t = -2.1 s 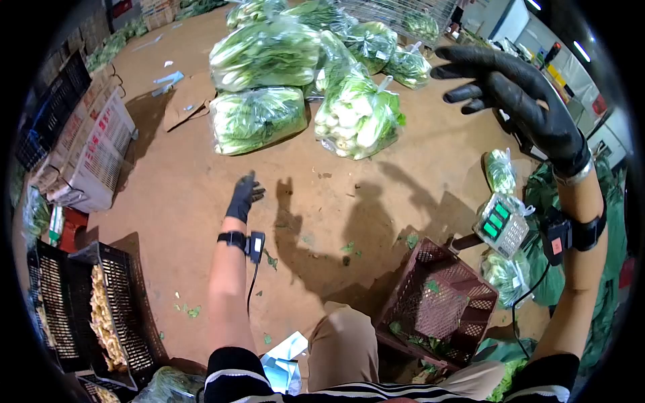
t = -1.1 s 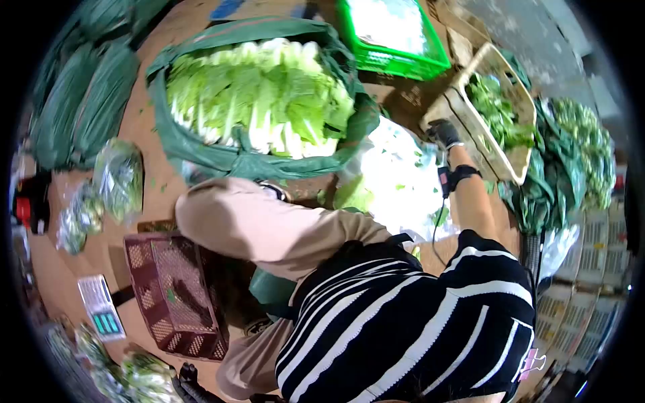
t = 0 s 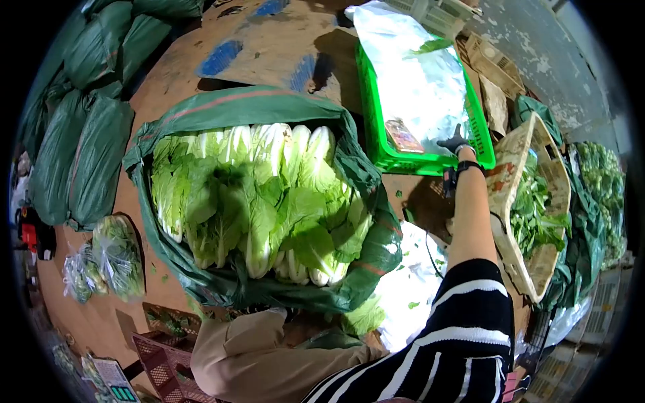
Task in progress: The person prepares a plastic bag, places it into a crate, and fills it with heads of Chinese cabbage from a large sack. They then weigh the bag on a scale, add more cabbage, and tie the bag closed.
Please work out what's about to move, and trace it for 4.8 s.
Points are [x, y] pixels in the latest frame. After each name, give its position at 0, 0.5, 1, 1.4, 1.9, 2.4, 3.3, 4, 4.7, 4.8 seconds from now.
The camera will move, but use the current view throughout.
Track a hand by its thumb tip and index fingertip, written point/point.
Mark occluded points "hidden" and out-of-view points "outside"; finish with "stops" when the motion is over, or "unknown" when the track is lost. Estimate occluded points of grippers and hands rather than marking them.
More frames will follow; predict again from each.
clear plastic bag: [441, 126] [488, 147] [520, 277] [322, 396] outside outside outside outside outside outside
left hand: outside/[166, 398] outside/[167, 397] outside outside outside outside unknown
right hand: [437, 143]/[456, 123] [535, 142]/[535, 144] [446, 279]/[453, 253] outside [287, 367]/[276, 354] outside unknown

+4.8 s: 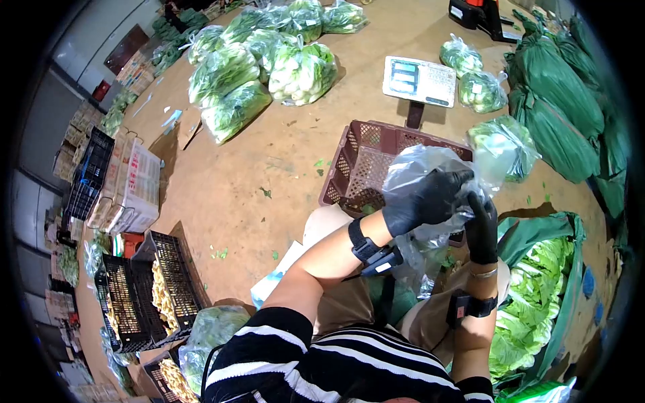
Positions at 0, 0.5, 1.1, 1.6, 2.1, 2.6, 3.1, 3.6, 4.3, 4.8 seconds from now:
clear plastic bag: [433, 201] [442, 208] [437, 212] [436, 222] [439, 214] [435, 218] [442, 209] [408, 190] [411, 193] [426, 172]
left hand: [461, 195]/[472, 170] [452, 154]/[452, 139] [444, 155]/[436, 123] [448, 186]/[452, 171] [454, 175]/[450, 156] [445, 186]/[445, 179] [434, 200]/[436, 177] [342, 155]/[353, 145] [380, 137]/[383, 112] [306, 99]/[308, 92]
right hand: [469, 197]/[468, 188] [456, 210]/[452, 197] [464, 194]/[458, 200] [462, 192]/[458, 185] [471, 186]/[465, 188] [466, 186]/[456, 181] [492, 182]/[486, 181] [479, 214]/[486, 201] [467, 208]/[519, 165] [539, 203]/[541, 179]

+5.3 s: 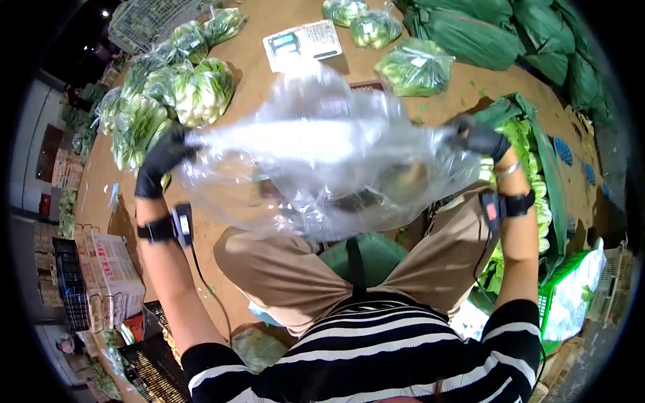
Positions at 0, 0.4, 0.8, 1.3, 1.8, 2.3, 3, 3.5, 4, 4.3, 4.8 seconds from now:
clear plastic bag: [322, 161] [350, 142] [341, 168] [338, 169] [341, 168] [336, 176] [339, 173] [350, 134] [345, 126] stops
left hand: [201, 133]/[201, 130] [254, 106]/[245, 106] [298, 105]/[286, 102] [300, 150]/[301, 144] [309, 158]/[309, 154] [290, 158]/[300, 139] [299, 163]/[303, 140] [304, 158]/[311, 146] [458, 157]/[456, 157] [495, 160]/[490, 161] [475, 204]/[472, 199]
right hand: [448, 128]/[446, 117] [445, 119]/[447, 109] [332, 137]/[333, 138] [347, 138]/[341, 137] [350, 133]/[347, 133] [358, 148]/[361, 142] [355, 145]/[357, 138] [361, 92]/[357, 85] [492, 256]/[486, 255] [486, 224]/[489, 224] [487, 266]/[492, 260]

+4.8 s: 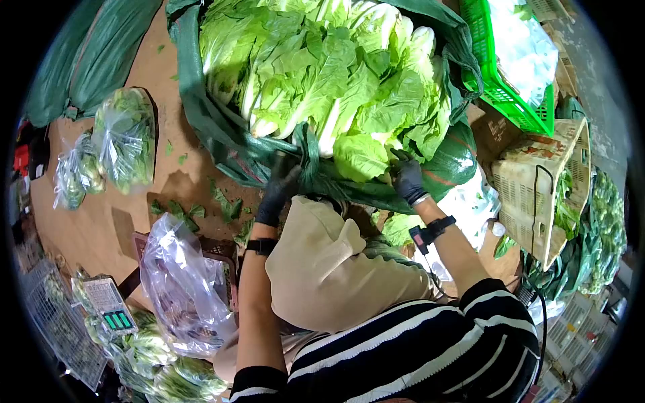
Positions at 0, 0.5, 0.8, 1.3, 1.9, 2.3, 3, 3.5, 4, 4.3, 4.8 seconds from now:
loose cabbage leaf: [361, 158] [578, 163] hidden hidden hidden hidden hidden hidden hidden hidden hidden
bunch of Chinese cabbage: [338, 103] [338, 103] [338, 103] [319, 95] [316, 85] [316, 86] [328, 80] [293, 105] [148, 379] [168, 328] [184, 311]
left hand: [299, 171]/[293, 156] [292, 235]/[294, 232] [253, 199]/[257, 195] [261, 92]/[241, 91] [262, 85]/[254, 87] [264, 82]/[250, 86] [274, 90]/[277, 88] [205, 126]/[221, 104] [137, 381]/[127, 366] [159, 347]/[158, 335] [182, 330]/[165, 314]
right hand: [397, 164]/[394, 153] [565, 169]/[562, 163] [397, 144]/[382, 158] [336, 130]/[326, 129] [309, 122]/[312, 115] [332, 133]/[331, 134] [362, 105]/[342, 100] [351, 128]/[322, 123] [194, 362]/[183, 356] [205, 334]/[201, 331] [225, 335]/[228, 328]

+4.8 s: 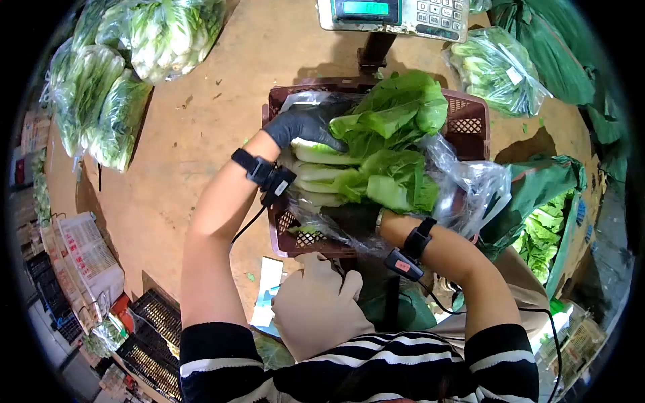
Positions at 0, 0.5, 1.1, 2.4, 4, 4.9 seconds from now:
clear plastic bag: [403, 186] [403, 186] [386, 191] [447, 175] stops
bunch of Chinese cabbage: [371, 151] [366, 179] [372, 179] [390, 182] [377, 145] [377, 145]
left hand: [347, 150]/[358, 106] [336, 125]/[337, 105] [292, 234]/[284, 194] [384, 166]/[393, 133] [501, 293]/[504, 270] [547, 183]/[545, 183]
right hand: [324, 221]/[316, 212] [338, 198]/[338, 149] [341, 179]/[336, 133] [562, 230]/[560, 192] [497, 293]/[494, 285] [528, 225]/[525, 218]

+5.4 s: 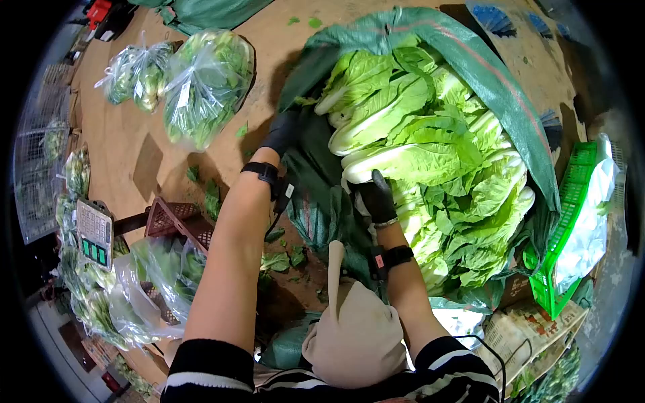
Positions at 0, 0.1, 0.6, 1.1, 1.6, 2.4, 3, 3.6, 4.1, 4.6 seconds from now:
bunch of Chinese cabbage: [395, 131] [395, 129] [399, 130] [401, 126] [398, 122] [397, 120] [412, 138] [416, 180] [378, 170] [77, 344]
left hand: [309, 119]/[303, 105] [297, 117]/[293, 110] [354, 83]/[342, 81] [353, 99]/[339, 95] [346, 95]/[320, 94] [344, 87]/[330, 88] [377, 116]/[366, 111] [373, 200]/[377, 191] [341, 201]/[350, 192] outside/[130, 400]
right hand: [374, 170]/[360, 169] [371, 169]/[360, 169] [378, 161]/[365, 156] [376, 163]/[372, 159] [368, 166]/[373, 156] [371, 141]/[365, 138] [425, 174]/[407, 163] [435, 221]/[421, 210] [396, 211]/[392, 202] outside

